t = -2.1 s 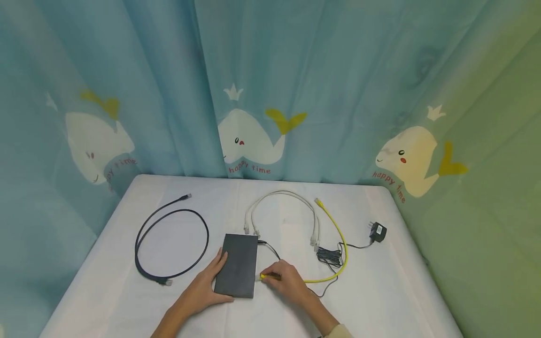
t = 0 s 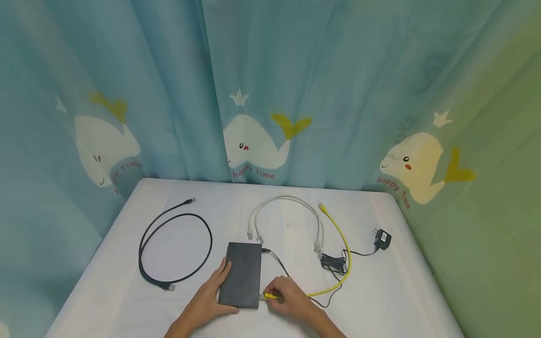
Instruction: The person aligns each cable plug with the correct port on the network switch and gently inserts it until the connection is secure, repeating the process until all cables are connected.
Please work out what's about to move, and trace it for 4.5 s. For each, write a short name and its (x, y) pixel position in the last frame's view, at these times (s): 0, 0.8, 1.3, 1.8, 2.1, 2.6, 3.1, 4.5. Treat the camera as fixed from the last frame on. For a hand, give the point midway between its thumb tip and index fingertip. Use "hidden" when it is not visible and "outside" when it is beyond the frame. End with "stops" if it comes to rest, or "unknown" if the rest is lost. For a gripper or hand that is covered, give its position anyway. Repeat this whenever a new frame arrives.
right hand: (265, 298) (262, 301) (266, 304) (266, 304) (266, 305) (265, 305) (265, 304) (311, 242)

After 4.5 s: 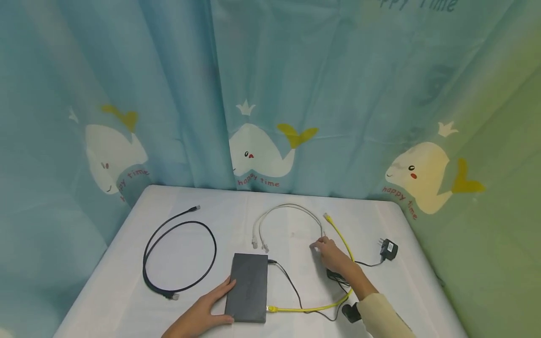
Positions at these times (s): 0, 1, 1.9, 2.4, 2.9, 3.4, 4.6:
white ethernet cable: (292, 207) (291, 217) (314, 240) (315, 241) (315, 242) (316, 243) (311, 248)
right hand: (316, 250) (324, 229) (278, 298) (274, 299) (270, 300) (270, 301) (304, 252)

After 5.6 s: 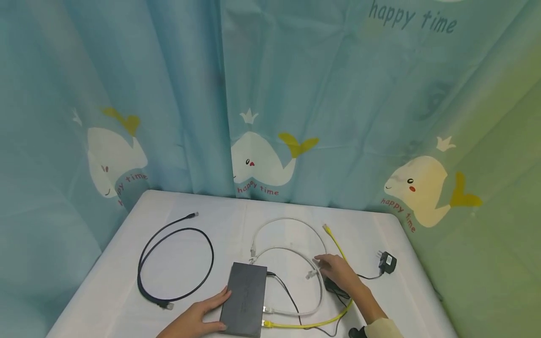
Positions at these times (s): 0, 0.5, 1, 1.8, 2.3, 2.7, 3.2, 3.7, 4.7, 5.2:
white ethernet cable: (292, 219) (317, 220) (359, 238) (346, 256) (347, 262) (347, 265) (335, 255) (335, 255) (332, 251) (332, 251)
right hand: (317, 266) (324, 269) (330, 253) (309, 263) (284, 291) (276, 298) (271, 300) stops

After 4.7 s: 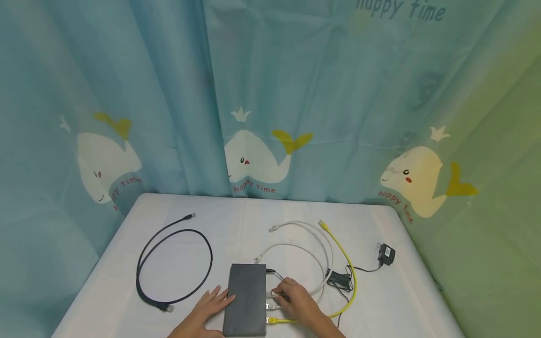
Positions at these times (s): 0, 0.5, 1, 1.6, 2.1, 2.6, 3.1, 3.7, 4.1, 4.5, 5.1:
left hand: (231, 314) (232, 312) (231, 313) (231, 311) (234, 309) (234, 308) (232, 307) (232, 310) (232, 312) (232, 315) (225, 305)
right hand: (273, 298) (273, 301) (271, 303) (271, 304) (273, 305) (271, 303) (267, 300) (269, 303) (269, 303) (280, 287) (293, 279)

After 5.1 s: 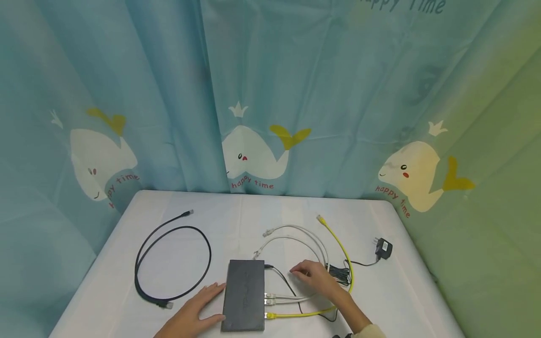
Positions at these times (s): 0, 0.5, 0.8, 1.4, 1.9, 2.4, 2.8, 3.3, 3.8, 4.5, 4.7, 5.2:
black ethernet cable: (172, 260) (172, 260) (172, 260) (172, 260) (172, 260) (173, 261) (179, 259) (211, 232) (246, 224) (270, 229) (267, 228) (265, 225)
left hand: (225, 301) (223, 309) (230, 316) stops
right hand: (292, 274) (273, 274) (231, 278) (185, 296) (190, 303) (201, 283) (208, 277) (220, 257) (263, 246) (281, 249) (268, 254) (292, 224)

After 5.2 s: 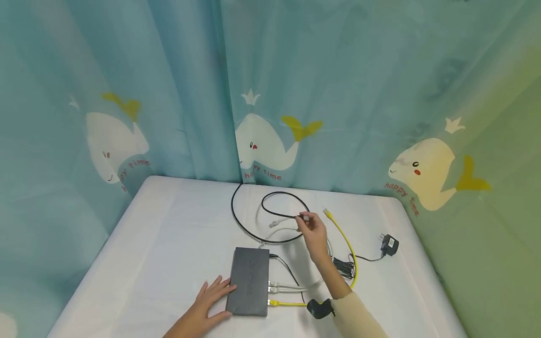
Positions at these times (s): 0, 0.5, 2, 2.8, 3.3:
black ethernet cable: (271, 216) (292, 220) (285, 226) (278, 239) hidden
right hand: (298, 217) (356, 208) (274, 270) (271, 274) unknown

